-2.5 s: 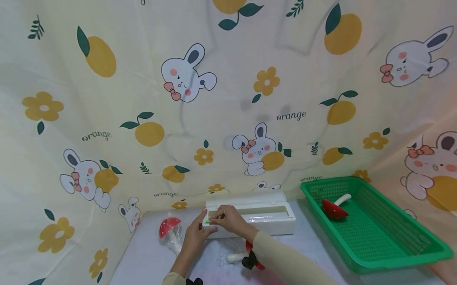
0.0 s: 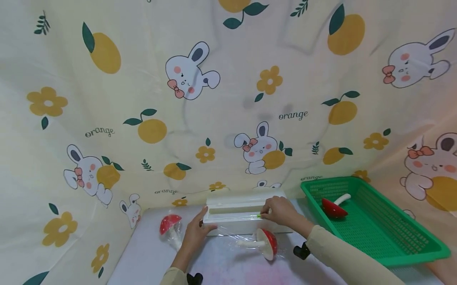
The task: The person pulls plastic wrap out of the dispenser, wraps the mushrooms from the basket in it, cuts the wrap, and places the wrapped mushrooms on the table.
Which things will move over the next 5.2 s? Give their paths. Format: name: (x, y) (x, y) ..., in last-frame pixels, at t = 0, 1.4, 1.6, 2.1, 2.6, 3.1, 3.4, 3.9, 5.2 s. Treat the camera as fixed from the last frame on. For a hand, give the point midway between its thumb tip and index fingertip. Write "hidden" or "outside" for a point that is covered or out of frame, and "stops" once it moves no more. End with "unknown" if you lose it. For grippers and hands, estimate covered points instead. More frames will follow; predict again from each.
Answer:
small green slide cutter: (259, 215) (290, 214) stops
left hand: (215, 215) (216, 215) (216, 215) (220, 217) (234, 233) (239, 247) (238, 256) (241, 261) (242, 248)
right hand: (266, 217) (294, 214) (287, 218) (271, 238) (263, 239) (261, 223) (265, 234) (268, 246) (264, 239)

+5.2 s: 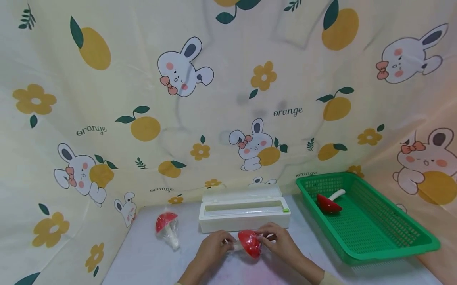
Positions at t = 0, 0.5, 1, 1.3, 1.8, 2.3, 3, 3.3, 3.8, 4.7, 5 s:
left hand: (238, 245) (235, 238) (236, 248) (234, 249) (233, 243) (232, 239) (231, 245) (227, 237) (235, 241) (240, 251) (237, 252)
right hand: (260, 235) (262, 236) (263, 238) (262, 238) (262, 230) (265, 232) (266, 237) (264, 233) (266, 228) (264, 230) (263, 231)

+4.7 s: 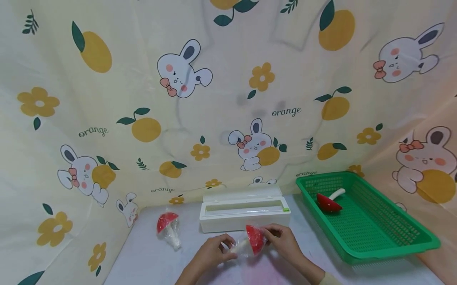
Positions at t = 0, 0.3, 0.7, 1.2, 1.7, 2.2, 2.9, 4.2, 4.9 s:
red toy mushroom with white stem: (251, 241) (248, 242) (231, 231) (206, 220) (175, 213) (146, 213) (144, 226) (140, 221) (144, 229)
left hand: (240, 251) (237, 252) (225, 244) (203, 235) (174, 229) (147, 230) (144, 243) (169, 218) (218, 213)
right hand: (264, 230) (263, 231) (275, 219) (282, 209) (282, 211) (283, 210) (282, 200) (280, 196) (280, 195)

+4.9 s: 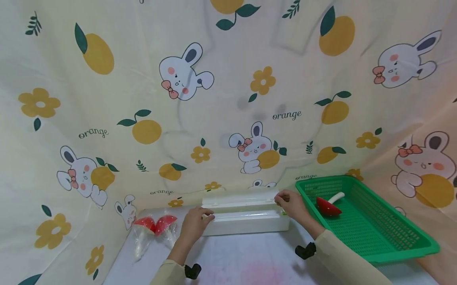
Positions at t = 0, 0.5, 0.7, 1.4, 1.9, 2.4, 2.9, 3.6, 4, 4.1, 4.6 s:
clear plastic wrap sheet: (244, 211) (245, 211) (246, 211) (244, 209) (244, 207) (244, 205) (243, 202) (243, 199) (243, 196) (243, 196) (243, 192)
left hand: (218, 216) (221, 217) (219, 215) (216, 209) (215, 202) (215, 198) (214, 194) (213, 185) (213, 181) (213, 180) (211, 176)
right hand: (280, 198) (279, 198) (279, 198) (279, 199) (280, 196) (281, 191) (282, 187) (283, 179) (283, 175) (283, 174) (283, 169)

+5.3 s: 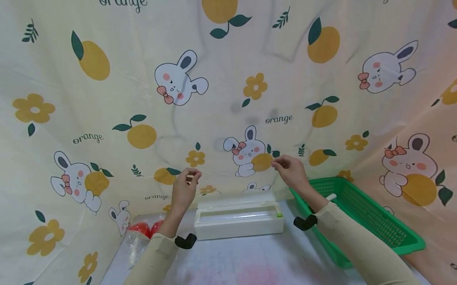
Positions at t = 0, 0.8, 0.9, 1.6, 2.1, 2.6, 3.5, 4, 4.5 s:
clear plastic wrap sheet: (237, 191) (237, 189) (236, 189) (236, 202) (238, 218) (240, 240) (242, 253) (243, 257) (244, 258)
left hand: (205, 173) (202, 169) (202, 170) (196, 189) (197, 210) (202, 243) outside outside outside
right hand: (277, 163) (277, 157) (278, 158) (282, 186) (285, 214) (289, 243) (293, 278) outside outside

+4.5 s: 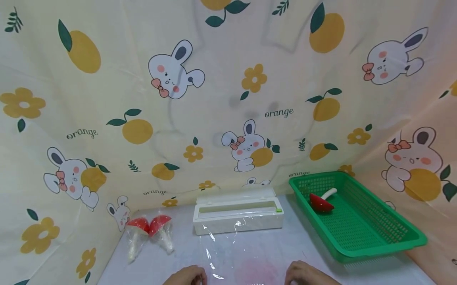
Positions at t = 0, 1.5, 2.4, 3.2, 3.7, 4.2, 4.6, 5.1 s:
red toy mushroom with white stem: (322, 202) (322, 202) (325, 203) (321, 204) (320, 201) (313, 188) (299, 187) (279, 202)
right hand: outside (321, 190) (323, 195) (325, 201) (326, 196) (319, 184) (308, 183) (289, 200)

